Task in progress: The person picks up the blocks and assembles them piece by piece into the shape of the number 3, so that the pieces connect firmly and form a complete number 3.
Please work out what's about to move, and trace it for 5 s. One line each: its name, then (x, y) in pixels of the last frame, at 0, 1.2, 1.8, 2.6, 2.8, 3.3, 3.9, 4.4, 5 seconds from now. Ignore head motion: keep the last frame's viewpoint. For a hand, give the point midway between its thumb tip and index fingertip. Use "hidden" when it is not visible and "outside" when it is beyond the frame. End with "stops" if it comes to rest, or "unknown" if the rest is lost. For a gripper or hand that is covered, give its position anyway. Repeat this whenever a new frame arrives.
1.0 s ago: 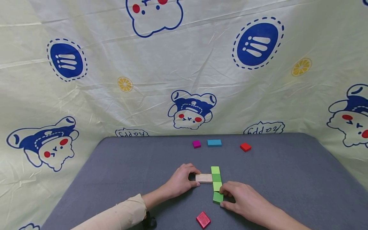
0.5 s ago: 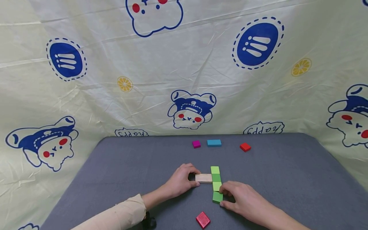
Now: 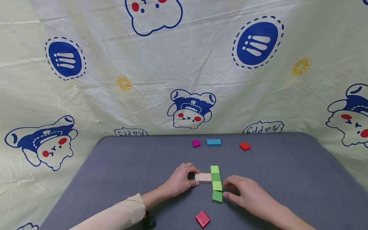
right hand: (228, 190) (221, 179) stops

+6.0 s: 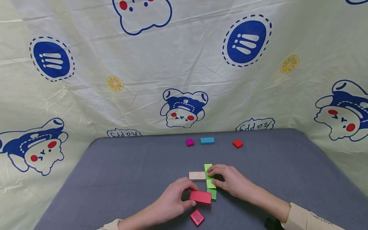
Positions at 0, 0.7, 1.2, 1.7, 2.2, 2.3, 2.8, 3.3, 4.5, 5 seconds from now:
red square block: (197, 218) (197, 218) (197, 218) (197, 218) (197, 218) (197, 218) (197, 218) (197, 217) (182, 190) (182, 194)
left hand: (204, 196) (199, 201) (201, 202) (202, 202) (201, 205) (202, 207) (206, 216) (205, 215) (192, 190) (191, 194)

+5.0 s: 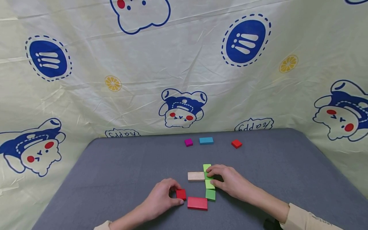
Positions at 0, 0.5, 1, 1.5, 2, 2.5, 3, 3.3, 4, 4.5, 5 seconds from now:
left hand: (190, 195) (191, 195) (191, 196) (192, 195) (188, 179) (192, 174) (196, 174) stops

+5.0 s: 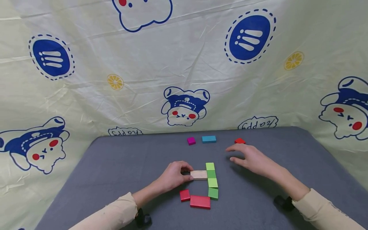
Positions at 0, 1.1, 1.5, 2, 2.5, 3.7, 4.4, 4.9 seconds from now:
red square block: (240, 141) (239, 142) (240, 143) (233, 146) (225, 150) (208, 155) (207, 158) (208, 158)
right hand: (234, 155) (246, 140) (245, 142) (240, 145) (231, 148) (214, 155) stops

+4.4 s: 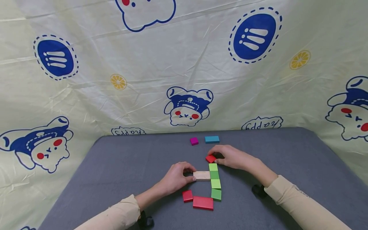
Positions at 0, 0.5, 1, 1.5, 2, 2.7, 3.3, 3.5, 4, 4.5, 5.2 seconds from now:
left hand: (203, 174) (203, 174) (203, 174) (203, 174) (203, 174) (203, 174) (203, 172) (202, 167) (203, 146) (211, 137) (213, 137)
right hand: (217, 158) (217, 158) (218, 157) (220, 164) (219, 175) stops

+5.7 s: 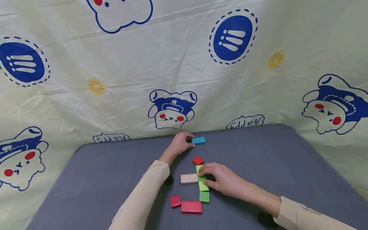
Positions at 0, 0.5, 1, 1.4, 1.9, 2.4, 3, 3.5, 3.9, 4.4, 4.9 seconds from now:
blue rectangular block: (198, 141) (198, 141) (195, 138) (191, 136) (187, 142) (187, 152) (186, 156) stops
left hand: (201, 141) (201, 141) (198, 138) (193, 137) (189, 143) (189, 152) (189, 155) (189, 157) (189, 157) (187, 150) (184, 144)

